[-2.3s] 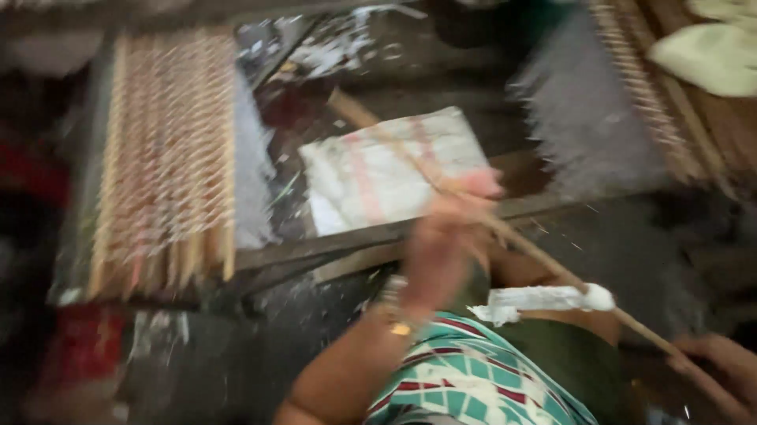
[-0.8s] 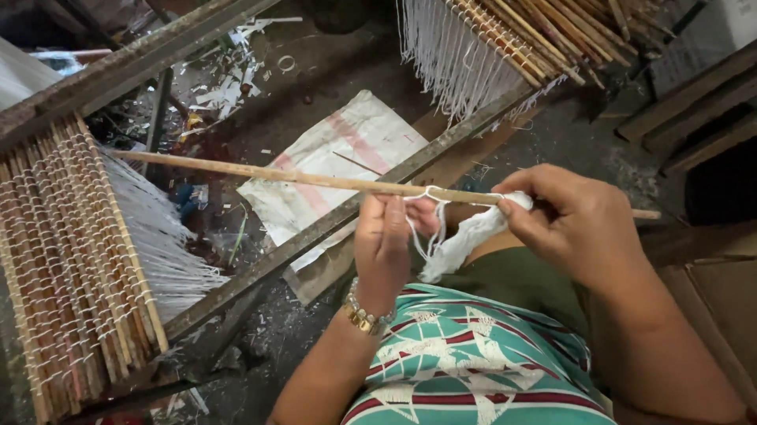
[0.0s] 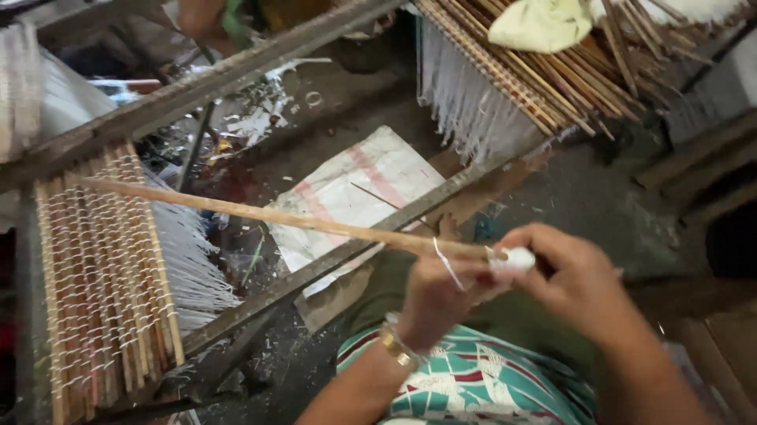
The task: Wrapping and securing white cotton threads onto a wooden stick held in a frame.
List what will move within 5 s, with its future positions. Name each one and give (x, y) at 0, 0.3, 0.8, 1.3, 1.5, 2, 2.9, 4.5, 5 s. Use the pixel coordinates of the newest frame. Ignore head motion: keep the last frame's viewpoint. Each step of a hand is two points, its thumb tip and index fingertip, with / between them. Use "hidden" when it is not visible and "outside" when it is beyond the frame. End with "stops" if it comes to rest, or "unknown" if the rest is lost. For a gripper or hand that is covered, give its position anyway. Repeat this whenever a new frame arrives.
long wooden stick: (343, 230) (395, 237) (380, 229) (374, 223) (385, 218) (395, 219) (432, 209) (474, 161) (478, 149)
bundle of white cotton threads: (509, 264) (484, 287) (483, 269) (475, 284) (474, 261) (488, 275) (486, 266) (585, 234) (574, 225)
left hand: (499, 275)/(490, 272) (435, 262)/(443, 266) (458, 263)/(452, 259) (463, 255)/(461, 233) (418, 233)/(426, 230) (431, 233)/(441, 235) (378, 221)/(394, 216) (311, 175)/(323, 184) (320, 174)/(346, 195)
right hand: (504, 274)/(503, 258) (507, 262)/(499, 243) (506, 258)/(507, 248) (499, 245)/(492, 241) (508, 244)/(502, 234) (511, 241)/(504, 228) (519, 222)/(511, 214) (614, 181)/(610, 181) unknown

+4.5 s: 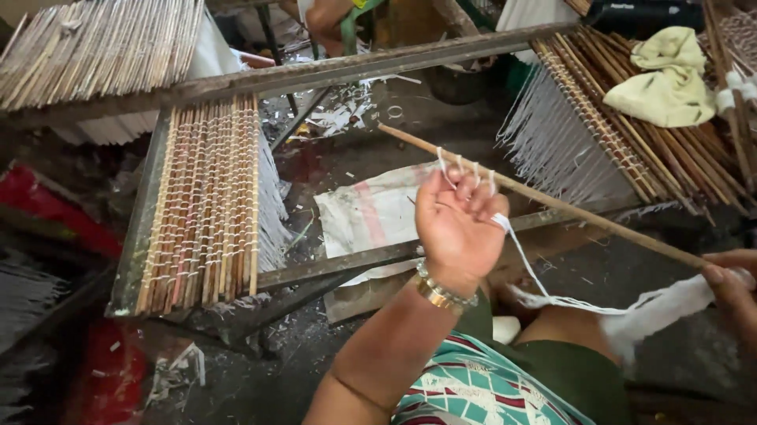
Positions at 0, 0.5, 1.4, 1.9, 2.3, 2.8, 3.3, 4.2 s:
long wooden stick: (562, 207) (577, 194) (629, 154) (587, 148) (579, 149) (573, 142) (570, 146) (604, 175)
bundle of white cotton threads: (668, 307) (663, 291) (648, 245) (657, 257) (644, 260) (641, 262) (646, 267) (664, 267)
left hand: (438, 167)/(448, 178) (426, 173)/(444, 197) (663, 183)/(675, 187) (648, 204)/(645, 193) (633, 198)/(630, 194) (622, 193)/(625, 191) (616, 195)/(618, 199) (575, 184)/(577, 187)

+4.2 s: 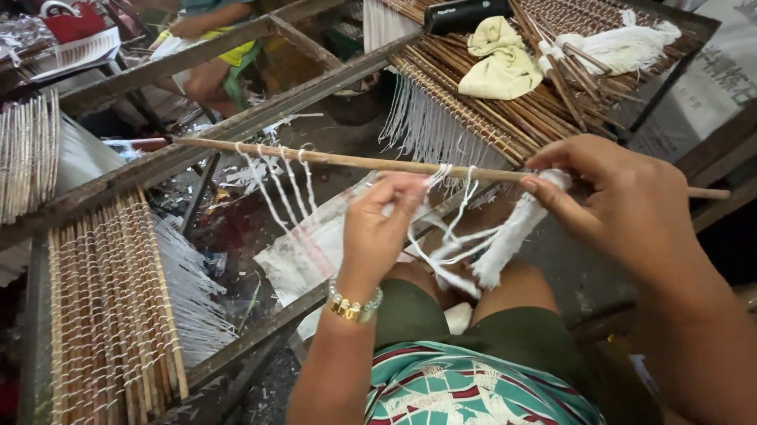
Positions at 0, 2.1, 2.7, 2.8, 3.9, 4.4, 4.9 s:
long wooden stick: (444, 170) hidden (437, 162) (434, 164) (384, 157) (358, 158) (370, 158)
bundle of white cotton threads: (515, 230) hidden (538, 246) (544, 248) (524, 232) (533, 256) (516, 248)
left hand: (417, 189)/(426, 188) (463, 192)/(468, 198) (512, 178)/(521, 177) (542, 205)/(535, 203) (514, 208)/(511, 214) (501, 214)/(491, 210) (470, 198)/(475, 201)

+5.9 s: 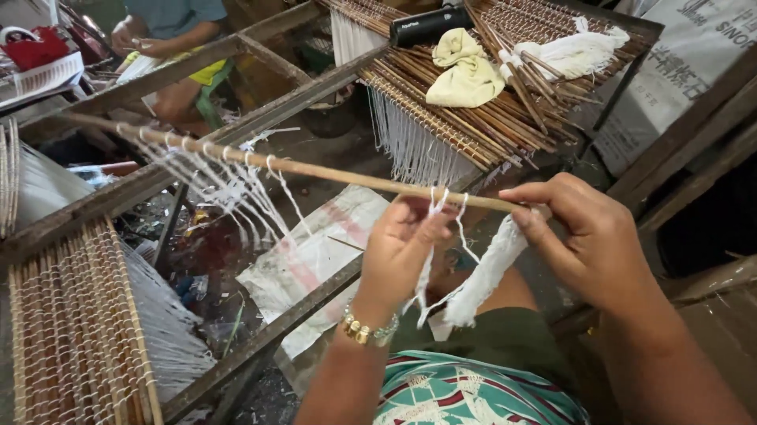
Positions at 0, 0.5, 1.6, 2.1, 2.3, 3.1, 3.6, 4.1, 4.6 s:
long wooden stick: (355, 179) (354, 179) (355, 167) (354, 179) (359, 186) (329, 175) (396, 171) (424, 133) (457, 89)
bundle of white cotton threads: (491, 269) (496, 259) (504, 252) (503, 260) (503, 256) (479, 284) (527, 259) (564, 235) (607, 208)
left hand: (444, 219)/(446, 197) (425, 211)/(421, 204) (395, 192)/(415, 203) (426, 202)/(433, 184) (427, 201)/(437, 189) (393, 205)/(403, 233) (348, 189)/(353, 214) (354, 248)/(372, 268) (424, 322)/(419, 327)
right hand: (522, 210)/(504, 196) (520, 211)/(511, 196) (525, 202)/(520, 192) (533, 210)/(527, 198) (527, 212)/(523, 203) (507, 217)/(500, 206) (565, 203)/(565, 185) unknown

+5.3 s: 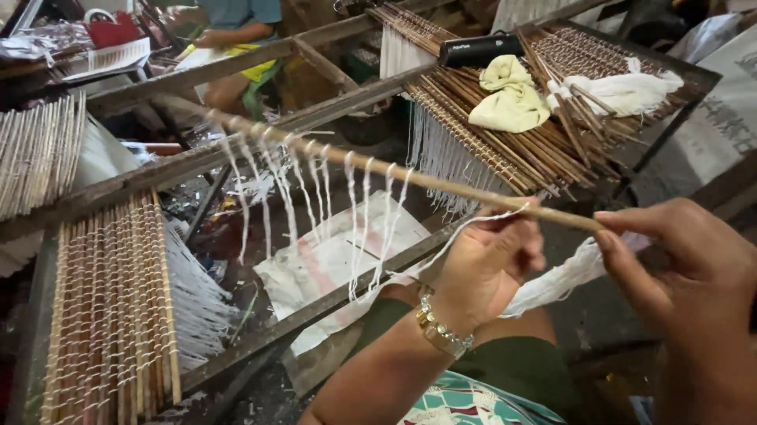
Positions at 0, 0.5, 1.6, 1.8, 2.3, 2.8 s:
long wooden stick: (426, 181) (422, 183) (421, 204) (408, 197) (412, 189) (414, 184)
bundle of white cotton threads: (568, 274) (550, 301) (523, 298) (526, 305) (523, 299) (530, 306)
left hand: (531, 230)/(539, 204) (498, 226)/(491, 214) (447, 212)/(435, 229) (454, 235)/(448, 239) (472, 229)/(471, 234) (489, 248)/(449, 207)
right hand: (602, 229)/(605, 216) (586, 236)/(587, 231) (553, 249)/(555, 242) (557, 244)/(556, 240) (557, 238)/(557, 236) (562, 238)/(564, 235)

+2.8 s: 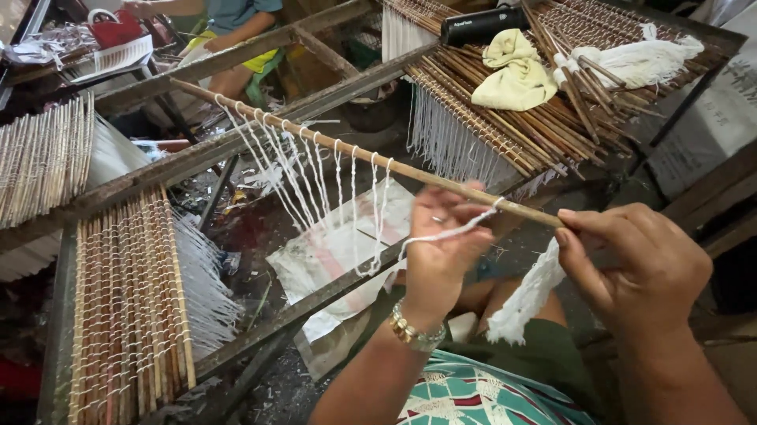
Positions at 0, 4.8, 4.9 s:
long wooden stick: (408, 170) hidden (503, 117)
bundle of white cotton threads: (530, 290) hidden (637, 257)
left hand: (486, 233)/(446, 192) (450, 319)/(444, 303) (486, 330)/(482, 320)

